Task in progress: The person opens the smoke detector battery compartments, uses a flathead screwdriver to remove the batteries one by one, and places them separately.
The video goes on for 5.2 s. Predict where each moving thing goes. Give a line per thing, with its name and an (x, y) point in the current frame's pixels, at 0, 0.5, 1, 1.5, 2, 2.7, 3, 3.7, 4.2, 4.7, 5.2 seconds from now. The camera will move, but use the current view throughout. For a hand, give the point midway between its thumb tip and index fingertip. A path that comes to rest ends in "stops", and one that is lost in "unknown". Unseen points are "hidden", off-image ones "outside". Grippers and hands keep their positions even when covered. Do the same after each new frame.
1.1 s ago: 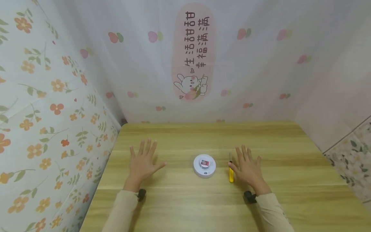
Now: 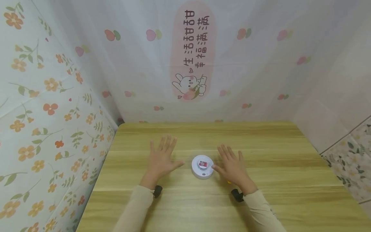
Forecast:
left hand: (182, 151) (191, 157) (197, 161) (200, 163) (201, 165) (199, 166) (198, 164) (197, 163) stops
right hand: (217, 157) (214, 161) (212, 165) (210, 168) (210, 168) (210, 168) (209, 166) (209, 165) (211, 164) stops

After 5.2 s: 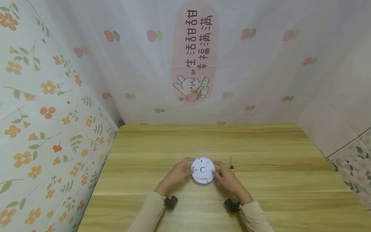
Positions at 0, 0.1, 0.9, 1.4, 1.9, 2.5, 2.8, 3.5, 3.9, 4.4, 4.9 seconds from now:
right hand: (215, 168) (214, 168) (213, 168) (212, 170) (213, 170) (213, 170) (214, 169) (214, 168) (213, 168) (210, 167) (205, 168)

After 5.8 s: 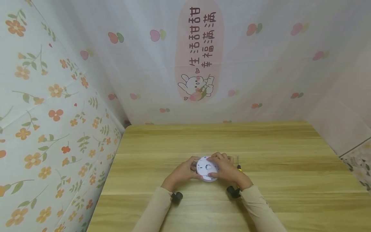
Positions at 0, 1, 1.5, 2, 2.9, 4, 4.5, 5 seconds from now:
white battery cover plate: (208, 167) (206, 167) (206, 167) (206, 167) (221, 163) (253, 170) (258, 172) (257, 172)
right hand: (209, 168) (209, 168) (209, 169) (209, 169) (224, 165) (254, 171) (259, 174) (258, 174)

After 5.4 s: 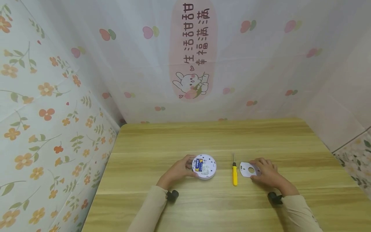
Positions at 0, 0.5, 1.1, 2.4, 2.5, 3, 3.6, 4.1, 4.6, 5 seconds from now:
yellow-handled screwdriver: (235, 171) (235, 171) (235, 171) (232, 171) (232, 171) (232, 171) (231, 167) (228, 167) (227, 168) (226, 169)
blue and gold battery: (198, 165) (198, 165) (198, 166) (199, 169) (199, 169) (201, 170) stops
right hand: (252, 171) (251, 170) (245, 166) (233, 166) (234, 166) (234, 167) (235, 168) (232, 166) stops

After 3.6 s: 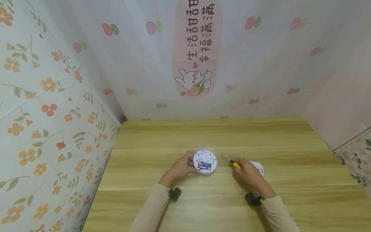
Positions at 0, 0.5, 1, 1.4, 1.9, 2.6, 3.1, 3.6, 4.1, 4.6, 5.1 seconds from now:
yellow-handled screwdriver: (235, 165) (233, 164) (232, 165) (231, 165) (230, 166) (229, 165) (228, 165) (227, 164) (225, 163) (228, 165) (229, 166)
right hand: (237, 165) (233, 163) (233, 165) (233, 166) (232, 168) (232, 166) (231, 167) (230, 167) (228, 166) (231, 167) (233, 168)

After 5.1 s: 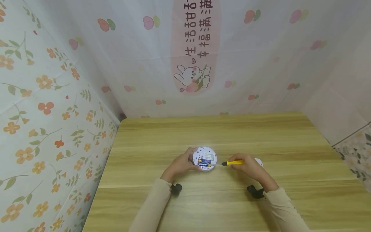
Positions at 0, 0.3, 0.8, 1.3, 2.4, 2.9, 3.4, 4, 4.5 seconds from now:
yellow-handled screwdriver: (229, 163) (229, 164) (229, 165) (230, 163) (228, 158) (226, 156) (225, 156) (219, 158) (225, 159)
right hand: (232, 165) (232, 165) (232, 167) (233, 165) (231, 159) (229, 158) (227, 158) (222, 159) (228, 160)

